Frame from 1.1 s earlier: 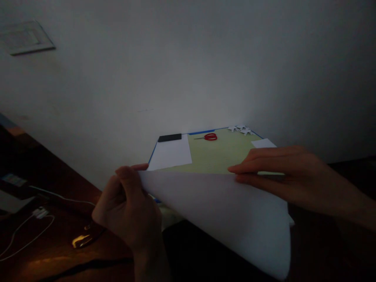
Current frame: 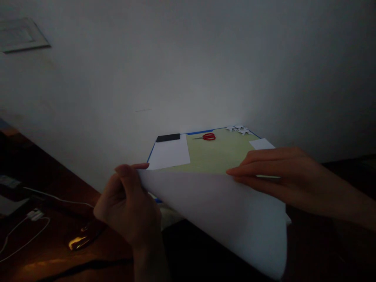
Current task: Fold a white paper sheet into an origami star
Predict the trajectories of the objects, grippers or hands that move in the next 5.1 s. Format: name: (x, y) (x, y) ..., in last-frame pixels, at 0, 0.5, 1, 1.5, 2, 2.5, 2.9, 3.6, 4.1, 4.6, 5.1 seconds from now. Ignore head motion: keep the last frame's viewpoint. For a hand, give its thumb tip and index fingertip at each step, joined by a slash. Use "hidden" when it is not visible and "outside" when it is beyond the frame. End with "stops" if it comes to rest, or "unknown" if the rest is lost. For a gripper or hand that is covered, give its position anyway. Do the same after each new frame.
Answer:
white paper sheet folded into a triangle: (234, 211) (239, 208) (243, 214) (245, 204) (244, 204) (246, 206) (246, 205) (239, 206) (214, 202) (206, 195) (205, 190)
left hand: (126, 161)/(148, 166) (173, 171)/(178, 173) (153, 170)/(164, 197) (164, 178)/(179, 170) (168, 176)/(175, 202) (176, 174)/(184, 190) (182, 178)/(187, 199) (186, 178)/(188, 197) (184, 171)/(184, 182) (188, 170)/(180, 184) (188, 173)/(186, 181)
right hand: (242, 179)/(228, 181) (243, 180)/(231, 180) (244, 176)/(238, 178) (252, 168)/(245, 171) (252, 167)/(246, 173) (247, 165)/(241, 167) (250, 164)/(244, 165) (241, 161)/(236, 162) (217, 165)/(215, 165) (214, 165)/(213, 164) (217, 164)/(216, 164)

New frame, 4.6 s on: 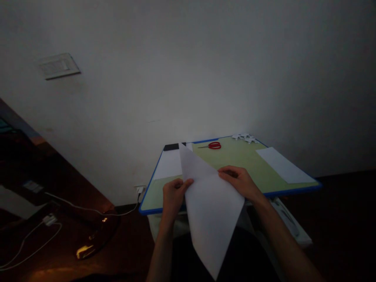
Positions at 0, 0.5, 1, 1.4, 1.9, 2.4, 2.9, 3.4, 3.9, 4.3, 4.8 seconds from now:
white paper sheet folded into a triangle: (210, 205) (210, 200) (211, 197) (209, 195) (208, 190) (211, 187) (212, 184) (212, 181) (212, 185) (216, 196) (216, 200)
left hand: (192, 179)/(185, 193) (193, 182)/(191, 190) (198, 183)/(197, 189) (194, 182)/(185, 196) (191, 182)/(190, 188) (192, 188)/(190, 195) (191, 194)/(189, 198) (188, 189)/(178, 202) (185, 188)/(184, 194) (191, 184)/(189, 190) (190, 185)/(189, 189)
right hand: (218, 174)/(217, 174) (221, 174)/(221, 173) (222, 172)/(223, 171) (221, 172)/(222, 171) (223, 171)/(223, 170) (226, 168)/(226, 168) (228, 166)/(227, 167) (228, 165)/(227, 166) (232, 174)/(232, 171) (197, 182)/(192, 180) (193, 183)/(190, 186)

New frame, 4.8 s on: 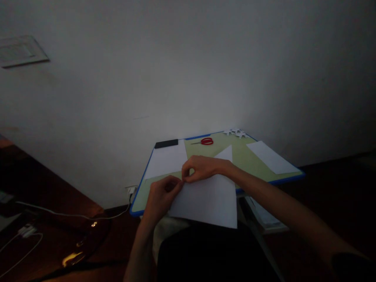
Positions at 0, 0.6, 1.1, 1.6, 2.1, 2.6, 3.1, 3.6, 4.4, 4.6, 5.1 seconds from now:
white paper sheet folded into a triangle: (210, 196) (198, 205) (191, 203) (191, 193) (190, 196) (199, 191) (205, 187) (206, 192) stops
left hand: (183, 183)/(183, 187) (173, 187)/(170, 193) (162, 188)/(160, 193) (166, 182)/(163, 189) (167, 183)/(163, 193) (172, 185)/(173, 188) (181, 182)/(182, 180) (185, 181)/(185, 177) (184, 181)/(182, 179) (182, 181)/(180, 180) (180, 182)/(180, 179)
right hand: (187, 180)/(184, 184) (208, 171)/(206, 176) (228, 161)/(229, 163) (225, 155)/(224, 157) (226, 214)/(202, 195) (228, 208)/(210, 190) (212, 184)/(203, 175) (190, 175)/(185, 174) (189, 174)/(186, 174) (187, 174)/(184, 175) (188, 170)/(186, 174)

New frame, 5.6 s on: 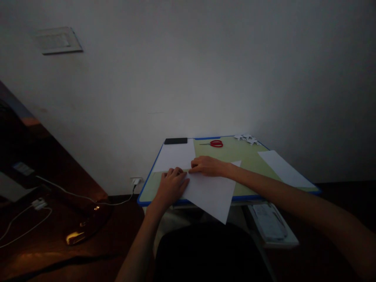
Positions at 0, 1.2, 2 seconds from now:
right hand: (197, 170)/(190, 173) (203, 169)/(198, 173) (206, 169)/(200, 172)

